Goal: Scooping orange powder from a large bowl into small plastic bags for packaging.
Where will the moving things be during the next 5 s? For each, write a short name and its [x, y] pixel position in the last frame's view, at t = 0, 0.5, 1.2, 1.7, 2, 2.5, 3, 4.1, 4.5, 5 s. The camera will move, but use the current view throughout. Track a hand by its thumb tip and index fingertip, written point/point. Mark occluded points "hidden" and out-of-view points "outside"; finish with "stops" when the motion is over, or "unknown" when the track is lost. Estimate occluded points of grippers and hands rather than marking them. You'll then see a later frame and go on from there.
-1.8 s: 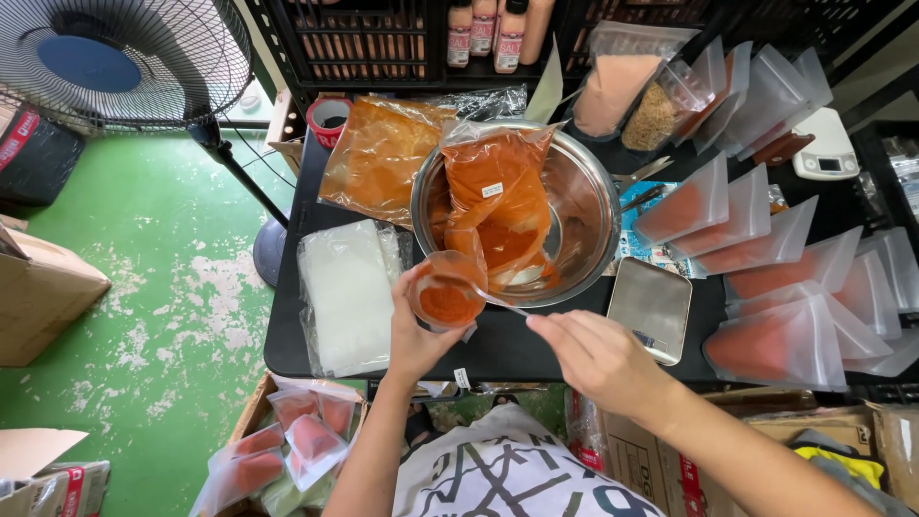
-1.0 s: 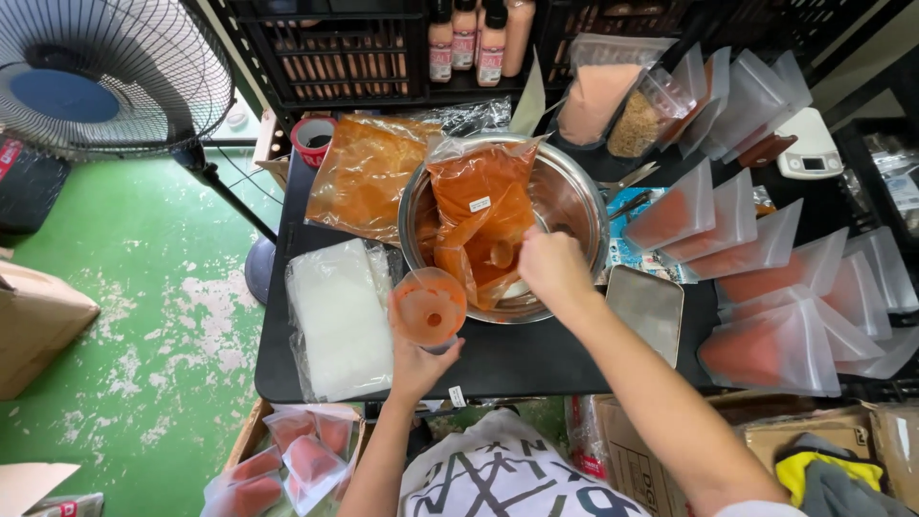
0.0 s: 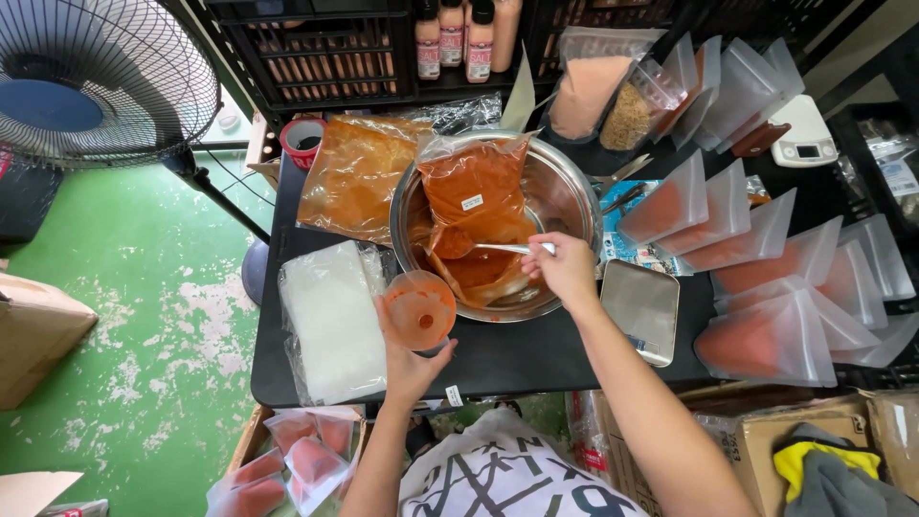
metal spoon: [497, 247] [555, 260] [497, 309] [467, 341] [501, 304] [489, 278] [483, 264] [544, 237] [491, 295] [485, 312]
right hand: [534, 246]/[529, 238] [608, 262]/[599, 252] [538, 313]/[526, 305] [521, 363]/[497, 355] [562, 331]/[539, 317] [514, 258]/[511, 253] [504, 255]/[501, 255] [609, 227]/[600, 217] [540, 288]/[527, 281] [528, 312]/[514, 315]

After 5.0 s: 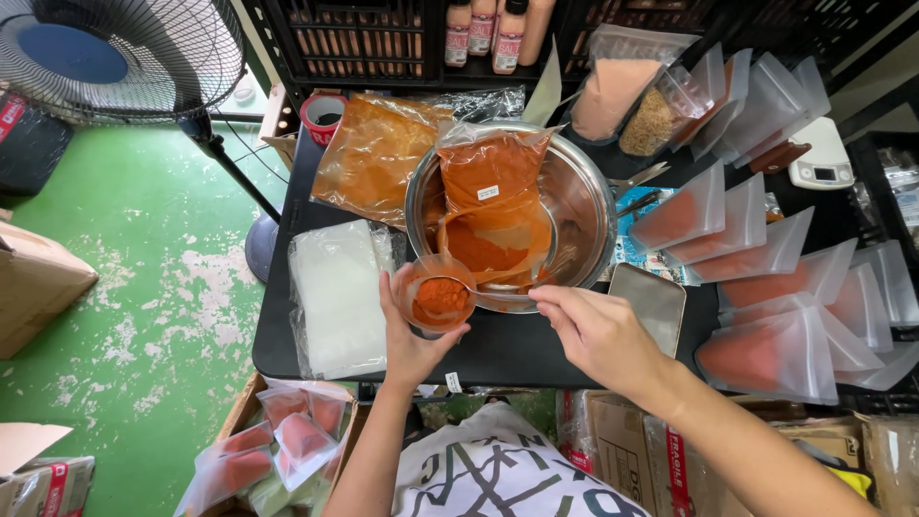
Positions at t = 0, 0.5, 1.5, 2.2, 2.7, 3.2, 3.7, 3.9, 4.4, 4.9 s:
metal spoon: [500, 294] [493, 314] [522, 237] [489, 238] [542, 255] [555, 252] [462, 298] [426, 314] [212, 423] outside
translucent plastic funnel: [438, 294] [438, 295] [427, 282] [388, 267] [418, 270] [436, 271] [393, 307] [354, 329] [166, 436] outside
small translucent zip pouch: hidden hidden [428, 322] [419, 318] [427, 321] [437, 325] [411, 356] [380, 379] [211, 484] outside
left hand: [470, 327]/[379, 268] [465, 328]/[373, 266] [454, 324]/[385, 268] [429, 305]/[370, 261] [449, 313]/[395, 259] [456, 319]/[404, 261] [432, 334]/[361, 296] [395, 358]/[310, 337] [221, 474]/[112, 462] outside
right hand: [542, 298]/[528, 300] [553, 334]/[518, 328] [549, 231]/[547, 231] [512, 236]/[508, 233] [596, 265]/[588, 256] [629, 263]/[621, 253] [520, 275]/[506, 276] [476, 286]/[463, 287] [262, 374]/[254, 375] [26, 475]/[23, 476]

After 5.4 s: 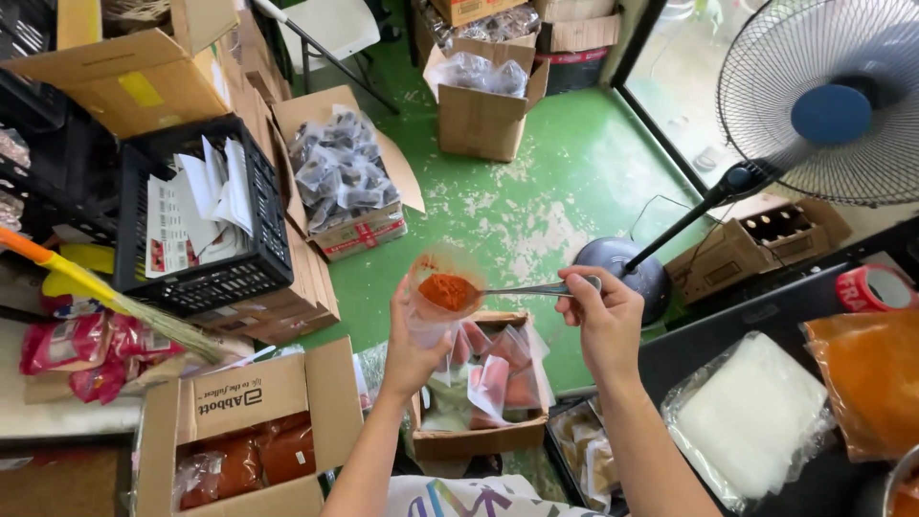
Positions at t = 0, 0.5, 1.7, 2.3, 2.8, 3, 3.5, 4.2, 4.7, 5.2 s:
metal spoon: [511, 292] [451, 218] [680, 267] outside outside outside outside outside outside outside
translucent plastic funnel: [445, 283] [414, 221] [606, 217] outside outside outside outside outside outside outside
small translucent zip pouch: [434, 327] [402, 259] [553, 267] outside outside outside outside outside outside outside
left hand: [455, 341]/[410, 278] [416, 265]/[387, 210] [570, 280]/[583, 193] outside outside outside outside outside outside outside
right hand: [571, 277]/[561, 273] [503, 207]/[490, 210] [742, 278]/[722, 270] outside outside outside outside outside outside outside

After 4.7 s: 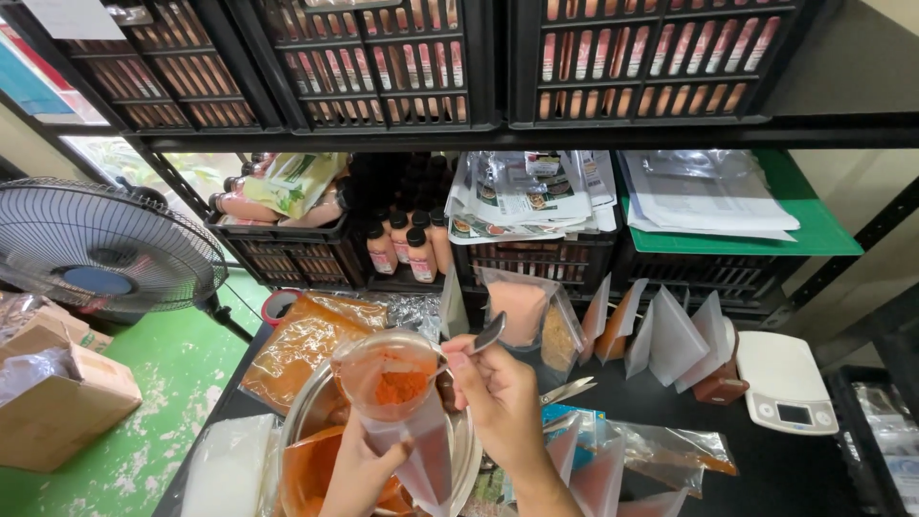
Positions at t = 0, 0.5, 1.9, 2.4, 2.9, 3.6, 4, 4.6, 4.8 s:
metal spoon: [441, 368] [472, 374] outside outside outside outside outside outside outside
translucent plastic funnel: [392, 375] [411, 373] outside outside stops
small translucent zip pouch: [422, 451] [425, 447] outside outside stops
left hand: [417, 432]/[387, 384] [420, 439]/[399, 369] outside outside/[516, 475] outside/[522, 462] outside/[528, 474] stops
right hand: [456, 356]/[442, 356] [489, 362]/[467, 369] outside outside outside outside outside outside outside

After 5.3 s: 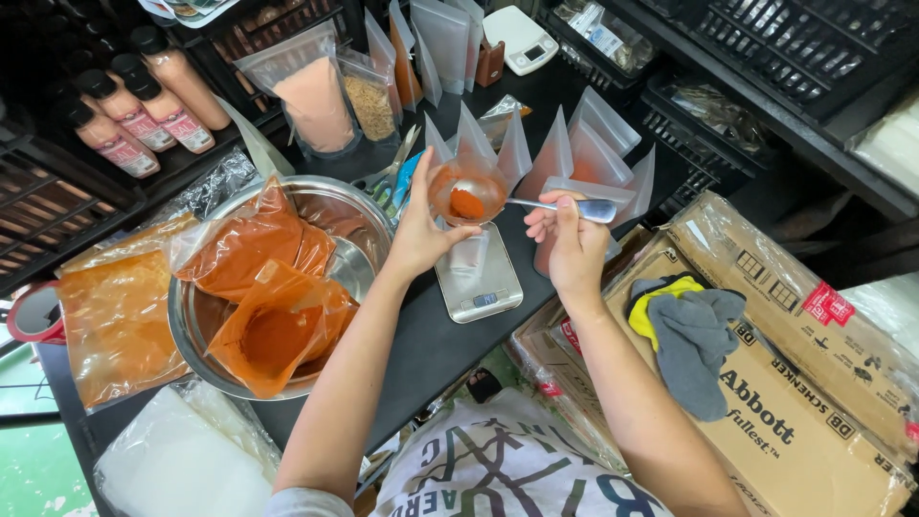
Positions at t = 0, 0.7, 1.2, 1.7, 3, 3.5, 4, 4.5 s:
metal spoon: [528, 204] [524, 205] [533, 194] [532, 189] [538, 185] [507, 215] [532, 213] [550, 188]
translucent plastic funnel: [467, 194] [466, 191] [466, 188] [469, 185] [471, 185] [470, 187] [472, 189] [374, 199]
left hand: [478, 229]/[425, 144] [476, 229]/[424, 144] [477, 227]/[421, 142] [484, 225]/[420, 145] [488, 225]/[421, 148] [488, 226]/[423, 149] [490, 228]/[425, 150] [413, 229]/[319, 194]
right hand: [572, 196]/[541, 202] [567, 194]/[536, 202] [581, 183]/[549, 190] [575, 171]/[546, 184] [583, 174]/[554, 181] [523, 217]/[506, 217] [536, 206]/[519, 213] [651, 179]/[594, 186]

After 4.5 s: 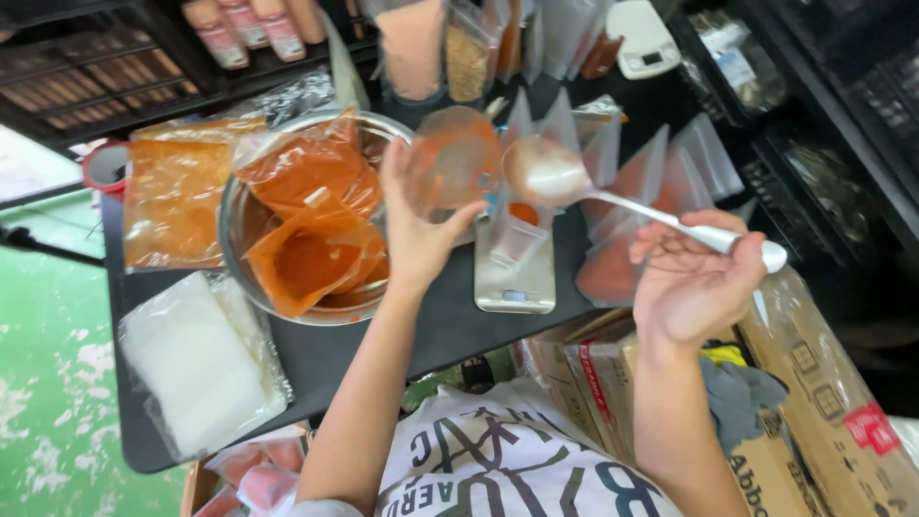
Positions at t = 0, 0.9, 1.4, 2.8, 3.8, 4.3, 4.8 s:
metal spoon: [639, 210] [302, 251] [374, 237] [580, 222] [325, 250] [302, 250] [379, 244]
translucent plastic funnel: [452, 161] [144, 264] [202, 259] [544, 181] [212, 207] [203, 218] [246, 183]
left hand: [480, 204]/[400, 139] [211, 285]/[58, 268] [264, 284]/[129, 256] [547, 228]/[515, 128] [270, 241]/[127, 203] [259, 253]/[110, 211] [298, 224]/[162, 171]
right hand: [757, 237]/[688, 223] [319, 235]/[316, 240] [422, 217]/[406, 222] [605, 250]/[581, 244] [340, 236]/[336, 242] [308, 236]/[309, 244] [445, 215]/[422, 223]

